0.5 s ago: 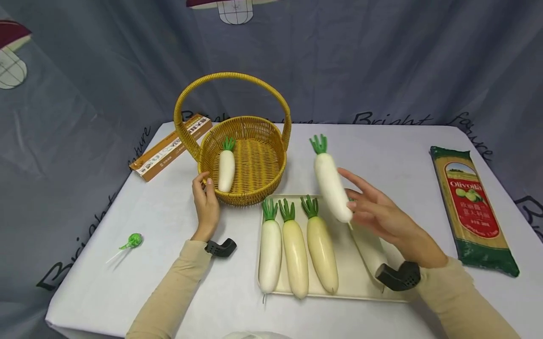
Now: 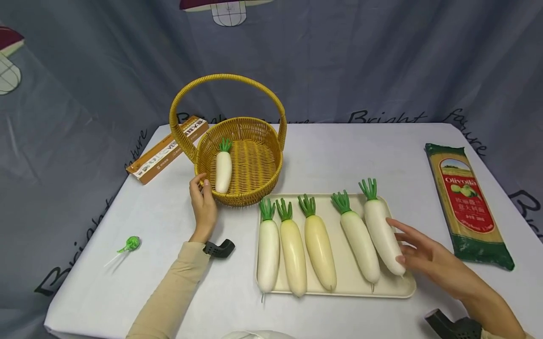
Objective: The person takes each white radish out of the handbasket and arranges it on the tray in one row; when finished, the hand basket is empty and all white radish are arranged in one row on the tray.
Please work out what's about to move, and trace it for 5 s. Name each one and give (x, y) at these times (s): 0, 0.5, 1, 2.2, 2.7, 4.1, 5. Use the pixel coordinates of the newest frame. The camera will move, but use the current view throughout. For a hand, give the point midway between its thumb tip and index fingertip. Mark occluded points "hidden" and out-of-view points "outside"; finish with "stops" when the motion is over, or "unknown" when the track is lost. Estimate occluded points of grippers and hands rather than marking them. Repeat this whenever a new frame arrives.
white radish with green leaves: (383, 234) (361, 249) stops
white radish with green leaves: (360, 245) (335, 247) (334, 251) stops
right hand: (397, 238) (375, 254) (371, 248) (330, 196) (262, 162) (230, 164) (224, 164)

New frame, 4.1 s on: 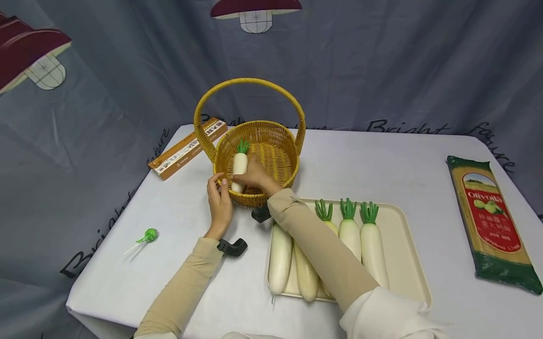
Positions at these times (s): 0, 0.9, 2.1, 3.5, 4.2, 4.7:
white radish with green leaves: (240, 170) (242, 173) (269, 162) (399, 258) (398, 266) (399, 266)
right hand: (247, 165) (241, 165) (275, 154) (406, 256) (404, 266) (406, 263)

